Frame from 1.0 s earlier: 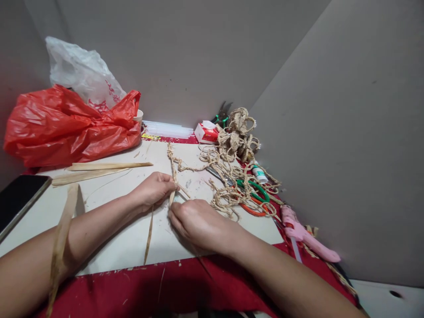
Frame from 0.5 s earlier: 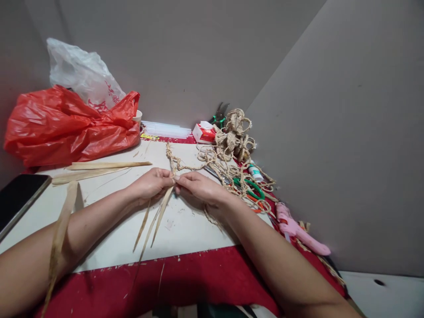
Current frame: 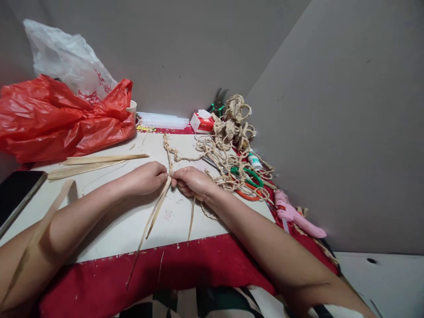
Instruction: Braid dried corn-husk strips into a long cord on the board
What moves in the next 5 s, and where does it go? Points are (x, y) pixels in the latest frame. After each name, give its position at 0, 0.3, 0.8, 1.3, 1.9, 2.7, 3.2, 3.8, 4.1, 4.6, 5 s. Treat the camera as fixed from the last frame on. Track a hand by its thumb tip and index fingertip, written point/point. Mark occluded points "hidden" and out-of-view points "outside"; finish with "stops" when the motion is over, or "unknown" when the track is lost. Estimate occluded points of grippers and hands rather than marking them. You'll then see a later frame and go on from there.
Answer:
left hand: (168, 178)/(165, 186) (170, 188)/(167, 192) (172, 181)/(167, 188) (173, 178)/(172, 182) (174, 179)/(170, 185) (175, 177)/(173, 183) (176, 178)/(174, 185) (170, 191)/(166, 197) (180, 203)/(172, 215) (173, 179)/(170, 186) (173, 180)/(170, 187)
right hand: (172, 176)/(175, 184) (171, 175)/(182, 182) (169, 178)/(176, 182) (174, 177)/(178, 184) (179, 177)/(181, 186) (181, 182)/(191, 194) (170, 173)/(180, 184) (169, 180)/(181, 184) (170, 184)/(172, 186) (173, 181)/(175, 185) (173, 182)/(176, 191)

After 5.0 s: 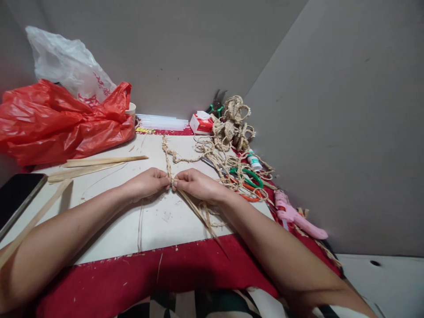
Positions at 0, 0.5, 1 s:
right hand: (172, 184)/(175, 192) (179, 183)/(184, 194) (173, 216)/(177, 219)

